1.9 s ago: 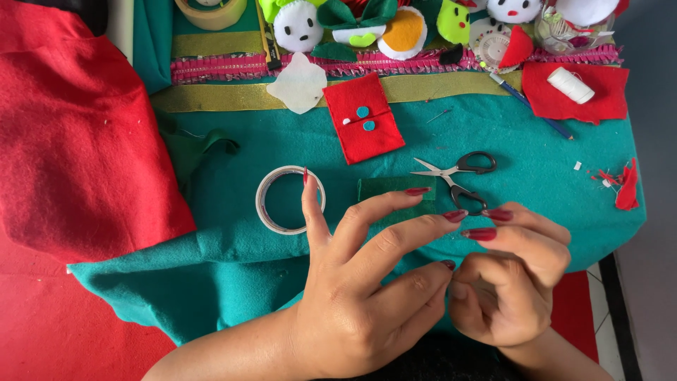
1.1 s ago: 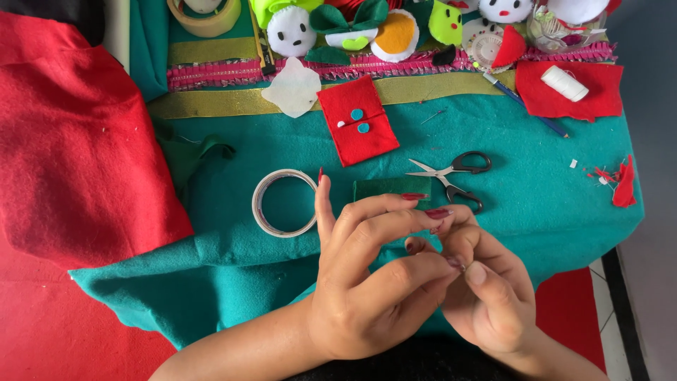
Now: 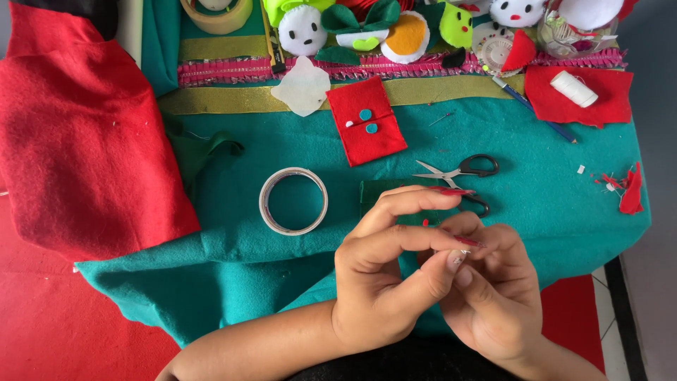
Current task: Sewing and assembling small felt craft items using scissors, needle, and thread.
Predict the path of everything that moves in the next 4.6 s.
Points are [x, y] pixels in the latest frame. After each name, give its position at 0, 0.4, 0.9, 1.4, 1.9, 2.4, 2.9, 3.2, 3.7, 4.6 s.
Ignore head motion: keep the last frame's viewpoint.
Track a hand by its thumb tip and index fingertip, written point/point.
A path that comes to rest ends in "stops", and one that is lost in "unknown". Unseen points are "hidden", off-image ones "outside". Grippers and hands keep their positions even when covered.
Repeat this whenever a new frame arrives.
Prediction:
sewing needle with white thread: [465, 252] [450, 254] [452, 245] [477, 278] [476, 278] [485, 283] [477, 276] [495, 269] [477, 251] [491, 262]
left hand: [456, 253]/[461, 246] [448, 257]/[447, 256] [446, 248]/[448, 247] [464, 284]/[447, 273] [463, 274]/[469, 283] [451, 269]/[479, 278] [461, 273]/[450, 270] [464, 271]/[446, 268] [449, 265]/[440, 269] [450, 266]/[452, 274]
right hand: [462, 272]/[474, 258] [530, 257]/[528, 232] [522, 229]/[531, 204] [528, 294]/[523, 273] [505, 286]/[506, 274] [533, 299]/[534, 289] [498, 293]/[498, 254] [555, 274]/[552, 254] [502, 273]/[483, 250] [515, 261]/[513, 258]

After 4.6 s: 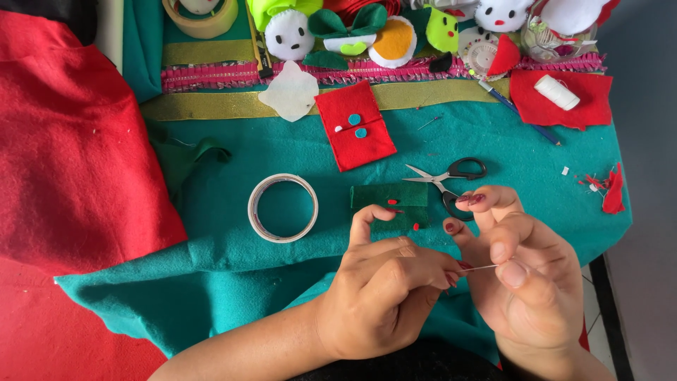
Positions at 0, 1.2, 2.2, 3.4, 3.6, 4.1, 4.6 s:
sewing needle with white thread: [479, 268] [486, 267] [488, 285] [461, 236] [459, 249] [467, 263] [469, 272]
left hand: [439, 272]/[441, 282] [429, 277]/[477, 287] [438, 288]/[474, 316] [463, 244]/[466, 239] [452, 258]/[456, 258] [455, 267]/[452, 287] [453, 259]/[454, 281]
right hand: [503, 266]/[501, 262] [510, 251]/[496, 246] [513, 277]/[507, 280] [485, 254]/[486, 240] [476, 264]/[465, 254] [475, 261]/[475, 265] [499, 262]/[481, 261]

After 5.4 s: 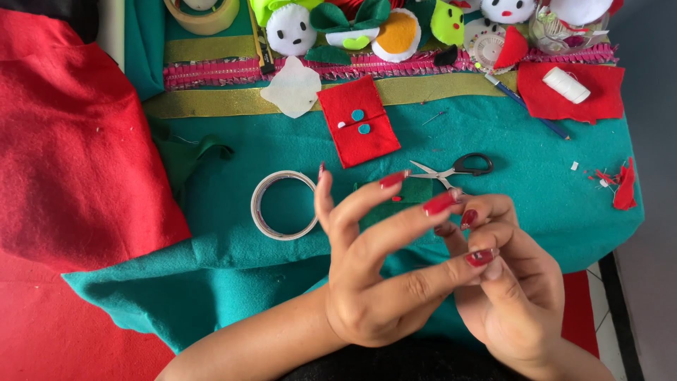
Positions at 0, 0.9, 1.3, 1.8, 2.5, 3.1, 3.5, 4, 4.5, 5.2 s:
sewing needle with white thread: [481, 273] [453, 250] [445, 236] [476, 257] [446, 215] [413, 220] [410, 216] [426, 200] [423, 197] [420, 188]
left hand: [452, 268]/[486, 261] [447, 236]/[462, 239] [423, 222]/[431, 222] [405, 200]/[417, 211] [397, 206]/[378, 178] [388, 206]/[386, 189] [387, 205]/[388, 190] [393, 191]/[396, 193] [394, 192]/[391, 199] [394, 192]/[390, 198]
right hand: [490, 259]/[472, 262] [446, 260]/[448, 243] [458, 256]/[457, 246] [516, 267]/[511, 258] [455, 209]/[446, 201] [419, 230]/[422, 237] [417, 230]/[421, 237] [446, 196]/[441, 199] [444, 181]/[435, 189] [431, 170]/[431, 177]

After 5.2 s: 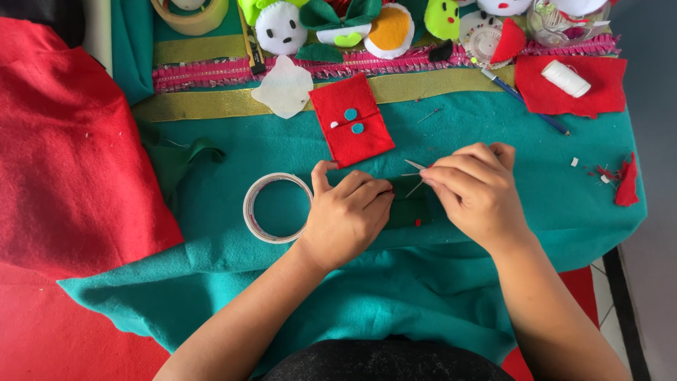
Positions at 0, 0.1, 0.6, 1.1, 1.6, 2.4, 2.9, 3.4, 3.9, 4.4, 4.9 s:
sewing needle with white thread: [415, 188] [409, 191] [400, 187] [400, 187] [401, 185] [398, 185] [396, 186] [397, 188] stops
right hand: [426, 170]/[426, 177] [420, 170]/[420, 179] [405, 171]/[408, 174] [406, 173]/[406, 175] [407, 171]/[406, 174] [403, 170]/[400, 170] [399, 175]/[399, 172] [406, 177]/[401, 174] [400, 183]/[398, 183] stops

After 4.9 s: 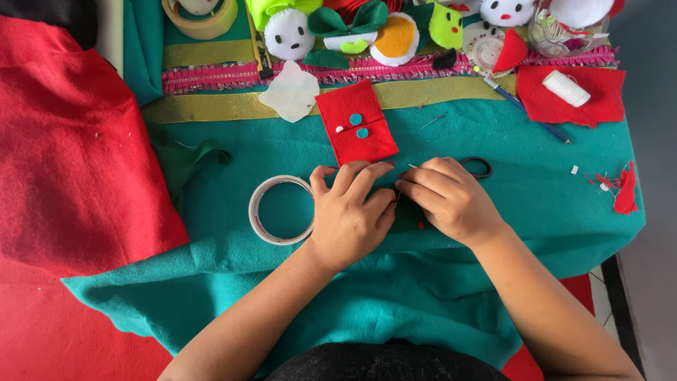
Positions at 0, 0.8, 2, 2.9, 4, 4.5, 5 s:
sewing needle with white thread: [399, 197] [403, 186] [397, 211] [401, 216] [411, 207] stops
right hand: [404, 185]/[398, 186] [404, 206]/[403, 211] [397, 250]/[395, 249] [410, 250]/[409, 250] [423, 210]/[421, 209] [411, 211]/[418, 211] [421, 205]/[422, 203]

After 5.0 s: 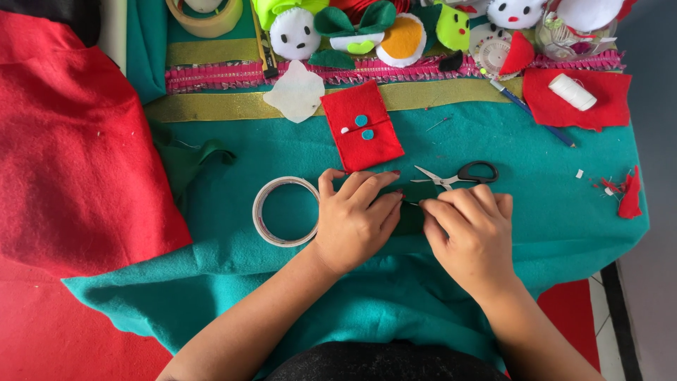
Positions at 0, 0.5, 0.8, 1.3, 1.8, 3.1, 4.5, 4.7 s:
right hand: [426, 207]/[426, 206] [434, 195]/[426, 197] [429, 193]/[415, 194] [425, 194]/[416, 196] [423, 192]/[414, 194] stops

